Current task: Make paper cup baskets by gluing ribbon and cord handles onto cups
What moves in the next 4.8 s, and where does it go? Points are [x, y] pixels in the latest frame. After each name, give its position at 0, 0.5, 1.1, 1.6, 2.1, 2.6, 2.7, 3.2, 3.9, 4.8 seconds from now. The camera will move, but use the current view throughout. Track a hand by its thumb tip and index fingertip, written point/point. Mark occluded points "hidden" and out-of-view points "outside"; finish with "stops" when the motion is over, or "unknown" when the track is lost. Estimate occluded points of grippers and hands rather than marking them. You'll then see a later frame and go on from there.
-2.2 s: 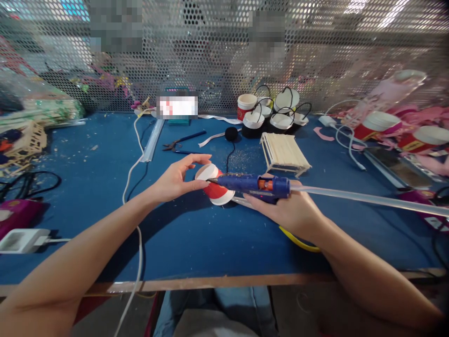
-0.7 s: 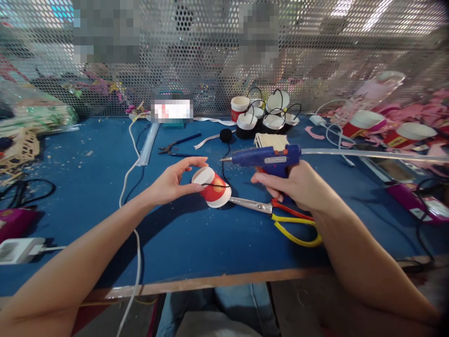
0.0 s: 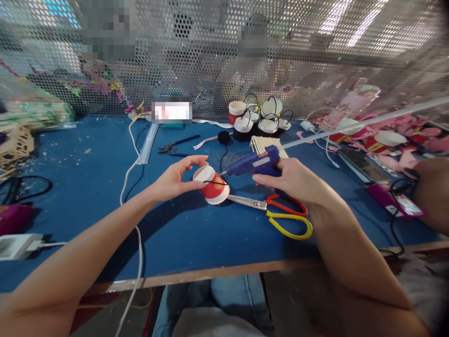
blue hot glue gun: [258, 164] [277, 136] [273, 147] [276, 153] stops
left hand: [204, 186]/[209, 159] [206, 186]/[209, 160] [206, 187]/[210, 161] [210, 193]/[211, 156] [214, 191]/[210, 170] [216, 190]/[215, 176] [216, 190]/[215, 177] [216, 192]/[217, 180] stops
right hand: [253, 174]/[257, 177] [269, 144]/[281, 155] [269, 148]/[277, 149] [212, 191]/[217, 173] [215, 185]/[220, 185] [227, 184]/[230, 183] [227, 183]/[228, 183] [229, 182]/[229, 184] [229, 182]/[232, 182] [227, 182]/[224, 181]

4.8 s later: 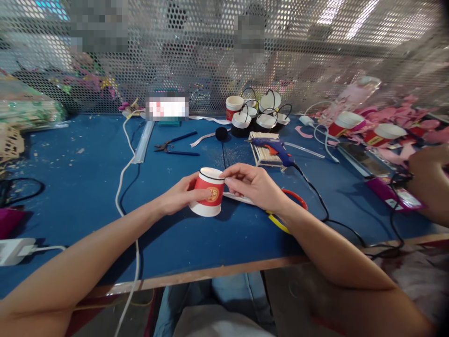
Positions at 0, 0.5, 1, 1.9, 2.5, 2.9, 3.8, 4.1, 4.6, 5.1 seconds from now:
left hand: [212, 192]/[217, 179] [213, 188]/[216, 176] [210, 190]/[205, 163] [211, 192]/[209, 177] [211, 192]/[212, 178] [210, 191]/[211, 178] [196, 169]/[191, 169] [198, 173]/[201, 172] [199, 174]/[201, 173] [190, 162]/[183, 161]

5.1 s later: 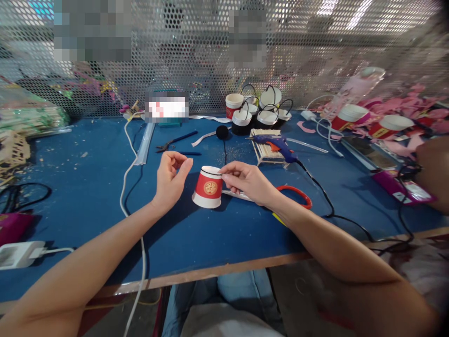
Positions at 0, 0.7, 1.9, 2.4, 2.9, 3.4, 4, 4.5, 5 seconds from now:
red and white paper cup: [208, 187] [209, 187] [208, 188] [208, 188] [213, 193] [205, 175] [202, 172] [202, 176] [202, 177]
black cord: [216, 175] [216, 176] [216, 177] [215, 177] [215, 178] [214, 168] [211, 173] [207, 179] [206, 181]
left hand: [192, 162]/[185, 161] [189, 163]/[190, 163] [198, 165]/[193, 165] [208, 179]/[204, 160] [219, 192]/[215, 165] [207, 171]/[202, 158] [203, 167]/[208, 164] [213, 180]/[206, 167] [211, 184]/[207, 166]
right hand: [223, 177]/[220, 175] [222, 177]/[220, 176] [222, 178]/[220, 177] [221, 179]/[219, 178] [224, 182]/[217, 178] [225, 178]/[224, 178] [222, 181]/[222, 177] [245, 159]/[244, 164] [276, 151]/[278, 151]

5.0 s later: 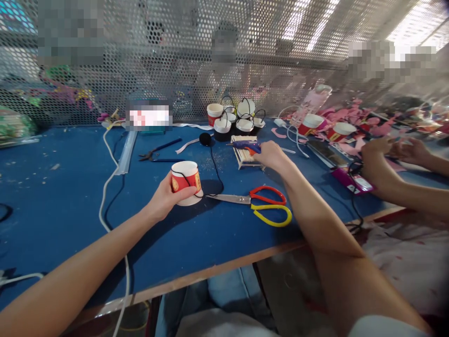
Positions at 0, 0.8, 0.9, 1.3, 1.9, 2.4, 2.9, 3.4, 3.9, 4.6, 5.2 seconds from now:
blue hot glue gun: [251, 147] [230, 172] [230, 175] [224, 183] [223, 183] [224, 183] [224, 184] [228, 180] [225, 183] [230, 180] [232, 176]
right hand: [254, 156]/[255, 156] [217, 182]/[219, 178] [216, 186]/[220, 183] [215, 191]/[219, 190] [216, 190]/[219, 191] [217, 191]/[220, 191] [217, 191]/[218, 192] [220, 187]/[222, 188] [219, 191]/[221, 193] [221, 186]/[222, 188] [222, 185]/[223, 186]

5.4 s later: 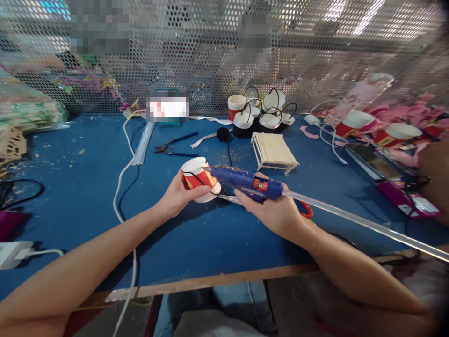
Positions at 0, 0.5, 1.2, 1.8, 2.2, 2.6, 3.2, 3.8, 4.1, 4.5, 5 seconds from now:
blue hot glue gun: [250, 183] [253, 180] [253, 182] [240, 191] [243, 189] [248, 183] [275, 143] [272, 139] [269, 138] [278, 148] [278, 148]
black cord: [203, 183] [202, 184] [203, 184] [204, 184] [203, 183] [203, 183] [201, 178] [201, 178] [202, 178] [206, 182] [212, 179]
right hand: [238, 190]/[239, 191] [241, 188]/[241, 191] [241, 190]/[243, 192] [234, 198]/[239, 199] [236, 196]/[242, 198] [238, 188]/[241, 189] [262, 153]/[265, 163] [269, 142]/[280, 147] [266, 142]/[273, 140] [210, 188]/[214, 192] [222, 182]/[222, 186]

